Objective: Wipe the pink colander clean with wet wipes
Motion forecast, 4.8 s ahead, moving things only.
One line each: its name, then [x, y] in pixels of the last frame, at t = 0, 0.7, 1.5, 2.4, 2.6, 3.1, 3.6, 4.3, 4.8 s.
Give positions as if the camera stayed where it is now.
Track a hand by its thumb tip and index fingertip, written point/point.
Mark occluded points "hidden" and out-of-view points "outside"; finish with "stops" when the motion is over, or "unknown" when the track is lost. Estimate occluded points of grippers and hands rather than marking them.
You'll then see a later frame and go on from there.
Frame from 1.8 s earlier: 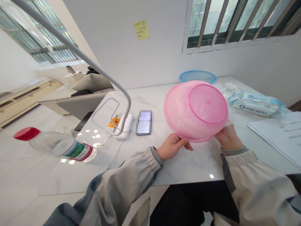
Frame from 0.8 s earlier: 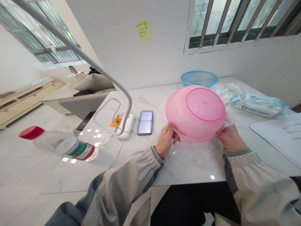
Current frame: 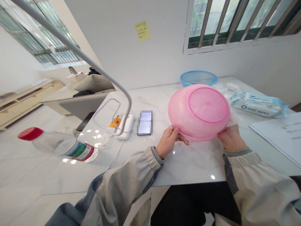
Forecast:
left hand: [180, 125]/[182, 130] [182, 128]/[184, 131] [181, 126]/[182, 130] [181, 126]/[182, 131] [180, 126]/[182, 130] [181, 126]/[182, 130] [182, 129]/[183, 132] [185, 131]/[185, 129] [189, 135]/[189, 134]

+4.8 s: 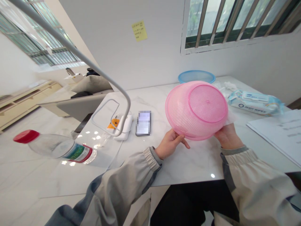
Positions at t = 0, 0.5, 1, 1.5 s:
left hand: [187, 135]/[187, 133] [176, 125]/[178, 133] [178, 126]/[182, 134] [186, 133]/[188, 136]

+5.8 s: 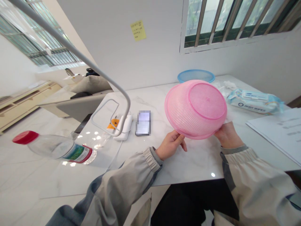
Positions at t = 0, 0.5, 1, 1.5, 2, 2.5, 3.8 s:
white wet wipe: [228, 120] [226, 120] [226, 118] [226, 118] [226, 115] [220, 115] [224, 111]
left hand: [186, 134]/[187, 136] [178, 126]/[180, 133] [171, 121]/[180, 130] [180, 128]/[186, 132] [175, 123]/[177, 131] [172, 121]/[177, 129] [173, 121]/[177, 129]
right hand: [216, 105]/[220, 104] [220, 102]/[216, 103] [220, 105]/[220, 105] [219, 104]/[220, 101] [215, 105]/[221, 95] [216, 108]/[217, 101] [216, 105]/[218, 98]

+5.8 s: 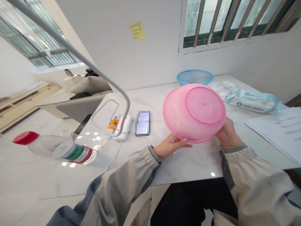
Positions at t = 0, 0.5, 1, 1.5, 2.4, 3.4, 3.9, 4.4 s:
left hand: [189, 139]/[197, 136] [181, 131]/[185, 129] [167, 120]/[173, 125] [185, 131]/[187, 134] [186, 133]/[187, 135] [188, 135]/[189, 137] [191, 137]/[194, 146] [191, 137]/[192, 148]

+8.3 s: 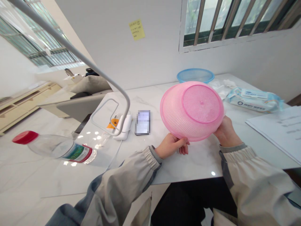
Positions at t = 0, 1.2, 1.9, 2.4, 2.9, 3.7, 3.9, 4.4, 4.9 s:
right hand: [212, 112]/[213, 108] [212, 111]/[213, 106] [211, 105]/[213, 98] [211, 105]/[212, 97] [211, 106]/[213, 98] [210, 112]/[214, 107] [211, 112]/[213, 109] [211, 113]/[214, 108] [212, 108]/[212, 103]

